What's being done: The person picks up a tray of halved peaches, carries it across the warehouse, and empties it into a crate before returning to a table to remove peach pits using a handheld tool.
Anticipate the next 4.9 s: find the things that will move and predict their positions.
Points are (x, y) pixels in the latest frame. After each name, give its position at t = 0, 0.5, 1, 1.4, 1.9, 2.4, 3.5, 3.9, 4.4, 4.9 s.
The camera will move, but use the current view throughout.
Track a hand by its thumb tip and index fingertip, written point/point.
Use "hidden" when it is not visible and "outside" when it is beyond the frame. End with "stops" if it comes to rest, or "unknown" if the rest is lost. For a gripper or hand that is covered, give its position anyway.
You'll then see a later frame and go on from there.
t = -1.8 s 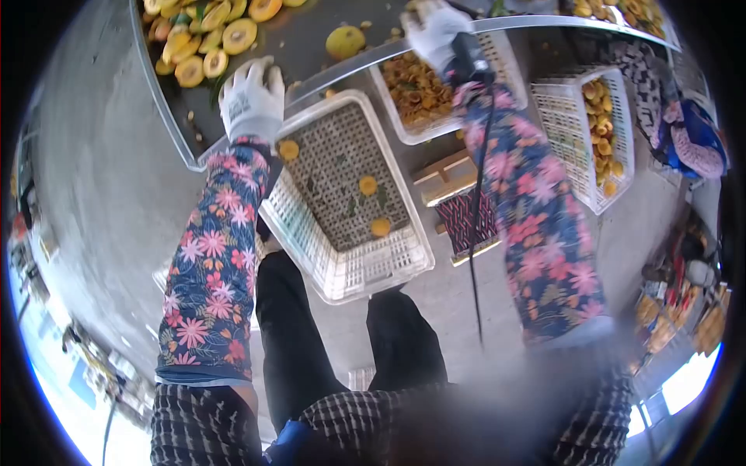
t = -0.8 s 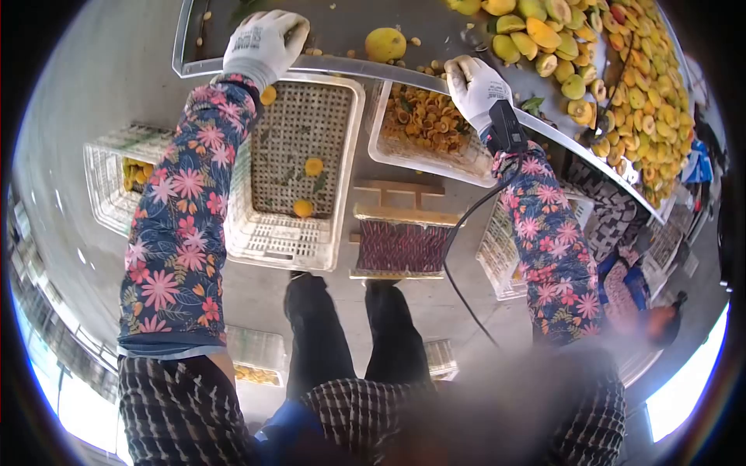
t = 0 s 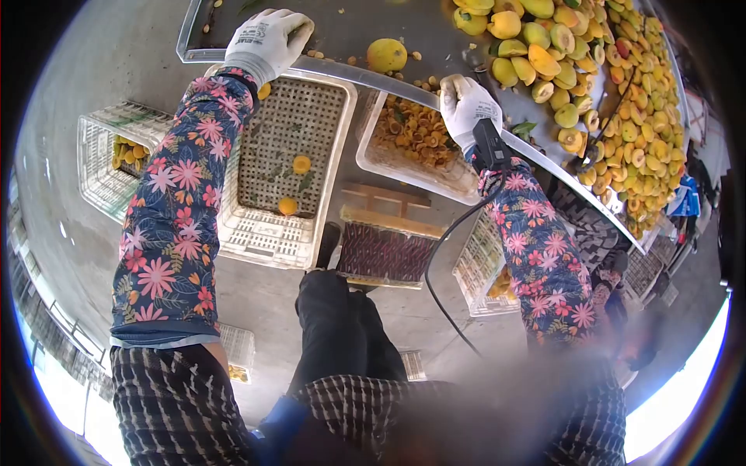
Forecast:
right hand: (446, 83)/(448, 84) (447, 84)/(449, 86) (449, 88)/(452, 89) (450, 91)/(454, 94) (451, 90)/(457, 95) (452, 99)/(457, 96) (548, 138)/(550, 131) (545, 137)/(556, 130) (548, 129)/(556, 123) (522, 115)/(530, 99)

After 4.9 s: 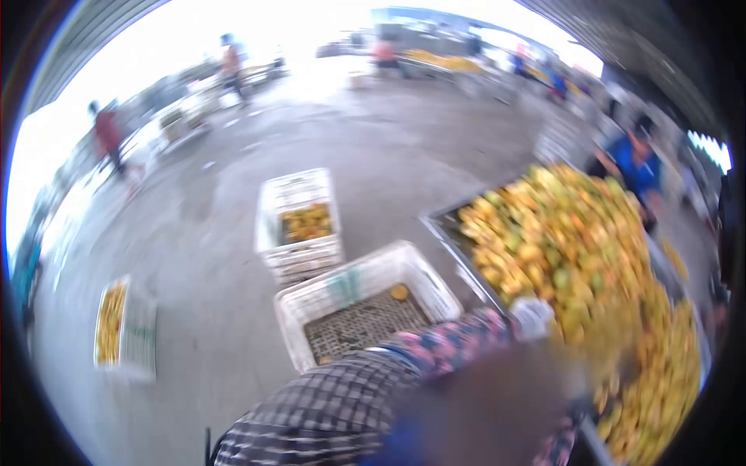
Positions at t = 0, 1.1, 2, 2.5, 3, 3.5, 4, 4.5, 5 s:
metal pitting tool: hidden (551, 379) (535, 381) (525, 383) (548, 378) (532, 383) (536, 381) (520, 409) (516, 399)
yellow peach half: hidden hidden hidden (513, 293) (543, 351) (537, 363) (533, 370) hidden hidden
left hand: (548, 328)/(544, 325) (546, 334)/(554, 338) (395, 212)/(395, 212) (521, 300)/(514, 283) (557, 329)/(564, 342) (555, 347)/(555, 363) (558, 347)/(554, 368) (525, 301)/(517, 284) (537, 318)/(541, 301)
right hand: (560, 363)/(568, 355) (537, 389)/(552, 383) (526, 387)/(526, 385) (516, 392)/(517, 390) (543, 386)/(554, 378) (525, 389)/(536, 382) (536, 390)/(522, 393) (515, 416)/(522, 415) (512, 406)/(518, 408)

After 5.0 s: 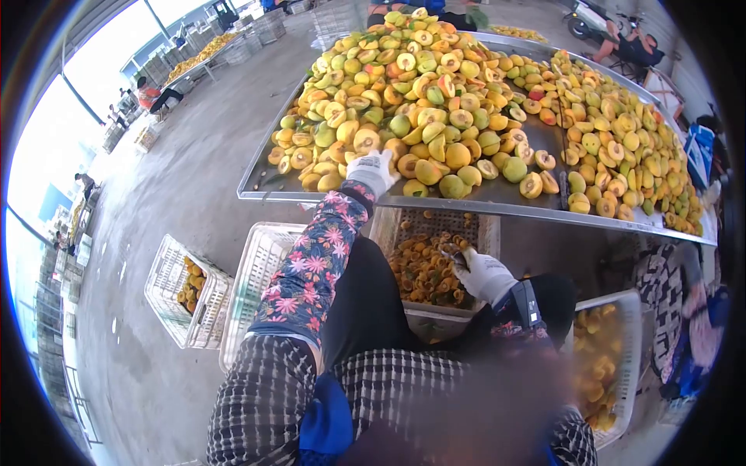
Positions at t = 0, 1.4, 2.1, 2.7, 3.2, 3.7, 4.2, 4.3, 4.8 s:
metal pitting tool: (456, 257) (451, 230) (466, 208) (445, 229) (437, 241) (443, 237) (452, 229) (455, 231) (445, 252)
yellow peach half: (379, 161) (435, 216) (450, 220) (435, 217) (428, 223) (440, 223) (437, 201) (402, 192) hidden
left hand: (398, 175)/(388, 158) (423, 184)/(442, 195) (438, 201)/(454, 200) (420, 192)/(439, 185) (409, 189)/(433, 205) (437, 185)/(452, 213) (426, 167)/(438, 188) (396, 157)/(408, 173) (384, 174)/(363, 173)
right hand: (457, 267)/(467, 262) (446, 243)/(453, 232) (450, 226)/(451, 210) (445, 238)/(452, 234) (432, 248)/(442, 243) (446, 241)/(438, 261) (459, 235)/(448, 255) (462, 240)/(455, 256) (442, 260)/(451, 255)

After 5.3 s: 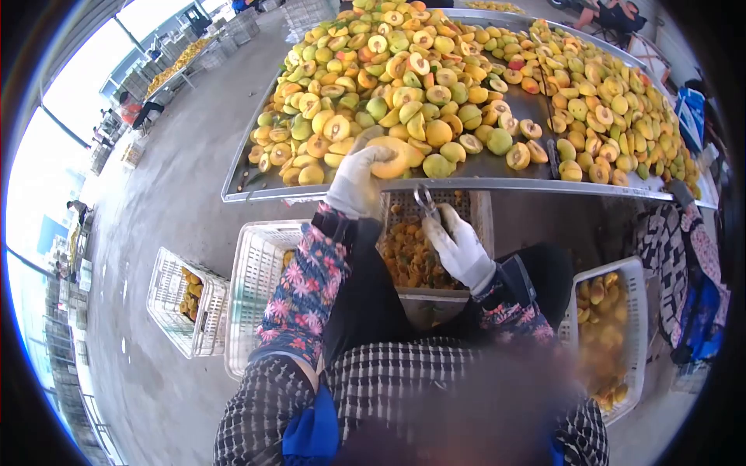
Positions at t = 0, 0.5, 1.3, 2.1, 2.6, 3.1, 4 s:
metal pitting tool: (427, 204) (433, 211) (425, 217) (427, 214) (423, 212) (439, 203) (482, 246)
yellow peach half: (388, 156) (422, 192) (427, 198) (429, 198) (420, 185) (387, 177) hidden
left hand: (384, 150)/(386, 136) (397, 164)/(418, 166) (419, 169)/(429, 177) (421, 161)/(431, 174) (404, 150)/(420, 158) (364, 145)/(383, 149) (304, 165)/(305, 161)
right hand: (429, 227)/(431, 219) (430, 224)/(439, 219) (426, 225)/(424, 221) (432, 219)/(426, 239) (434, 205)/(420, 227) (441, 212)/(438, 213) (486, 257)/(491, 237)

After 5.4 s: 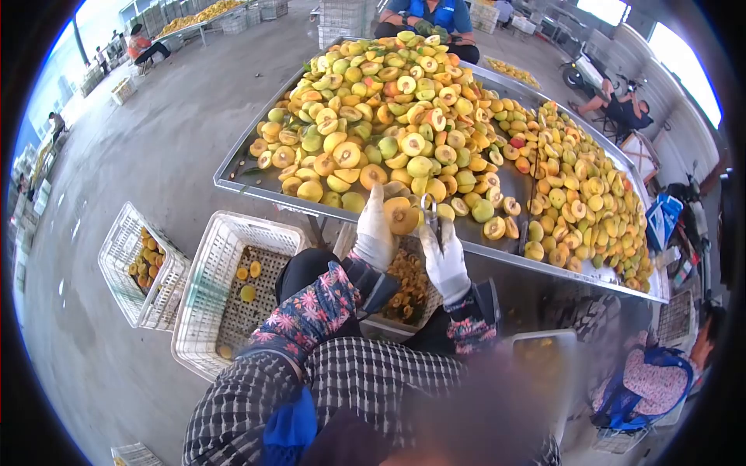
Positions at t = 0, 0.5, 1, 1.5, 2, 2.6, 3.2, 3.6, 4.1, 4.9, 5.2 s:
metal pitting tool: (429, 214) (421, 239) (411, 250) (408, 251) (408, 255) (425, 262) (418, 280) (439, 230) (422, 231) (418, 253) (415, 261)
yellow peach half: (400, 216) (404, 226) (399, 229) (401, 230) (396, 239) (383, 229) (240, 285) stops
yellow peach half: hidden (397, 191) (397, 191) (397, 191) (397, 191) (397, 191) (400, 186) (409, 190) (411, 215) (412, 234) (413, 238)
left hand: (374, 185)/(396, 187) (385, 187)/(403, 199) (385, 205)/(392, 208) (398, 201)/(410, 210) (405, 198)/(418, 230) (387, 192)/(394, 205) (403, 197)/(396, 184) (413, 184)/(417, 173) (396, 183)/(414, 194) (406, 202)/(419, 220) (408, 206)/(420, 224)
right hand: (425, 234)/(432, 222) (417, 257)/(426, 234) (409, 260)/(416, 242) (405, 260)/(401, 249) (406, 266)/(405, 257) (428, 274)/(418, 280) (421, 293)/(425, 274) (434, 252)/(442, 240) (416, 258)/(429, 228) (415, 269)/(423, 250) (415, 273)/(419, 257)

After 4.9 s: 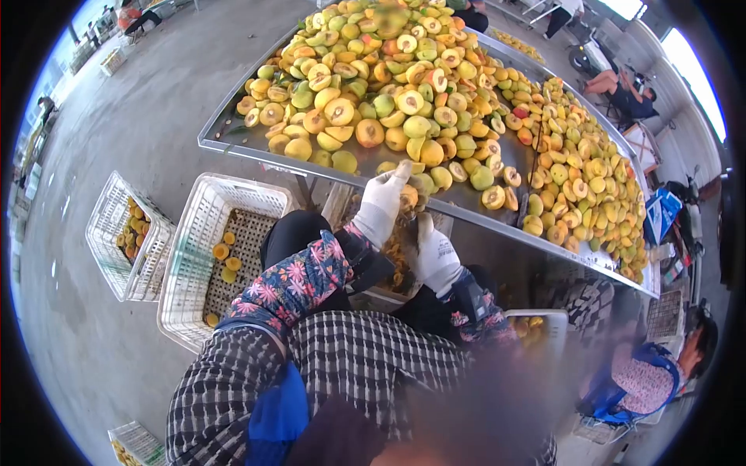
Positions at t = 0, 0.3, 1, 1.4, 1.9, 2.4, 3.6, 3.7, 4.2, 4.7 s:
metal pitting tool: (413, 218) (409, 226) (422, 225) (431, 234) (430, 229) hidden (425, 196) (423, 199) (422, 206) (423, 220)
yellow peach half: (407, 197) (408, 201) (426, 207) (412, 193) hidden hidden (246, 251) stops
orange peach half: (369, 133) (369, 133) (369, 133) (369, 133) (369, 133) (388, 147) (426, 172) (426, 174) (418, 187) (422, 201)
left hand: (402, 162)/(414, 183) (403, 165)/(416, 186) (427, 171)/(435, 191) (414, 161)/(422, 176) (356, 135)/(348, 116) (389, 149)/(384, 132) (410, 154)/(424, 150) (413, 157)/(424, 153) (400, 157)/(420, 166) (417, 155)/(430, 168)
right hand: (408, 236)/(418, 215) (408, 240)/(413, 223) (422, 238)/(418, 242) (428, 251)/(426, 249) (429, 250)/(432, 239) (659, 302)/(653, 287) (420, 209)/(432, 200) (420, 214)/(433, 201) (417, 226)/(420, 215) (421, 232)/(422, 228)

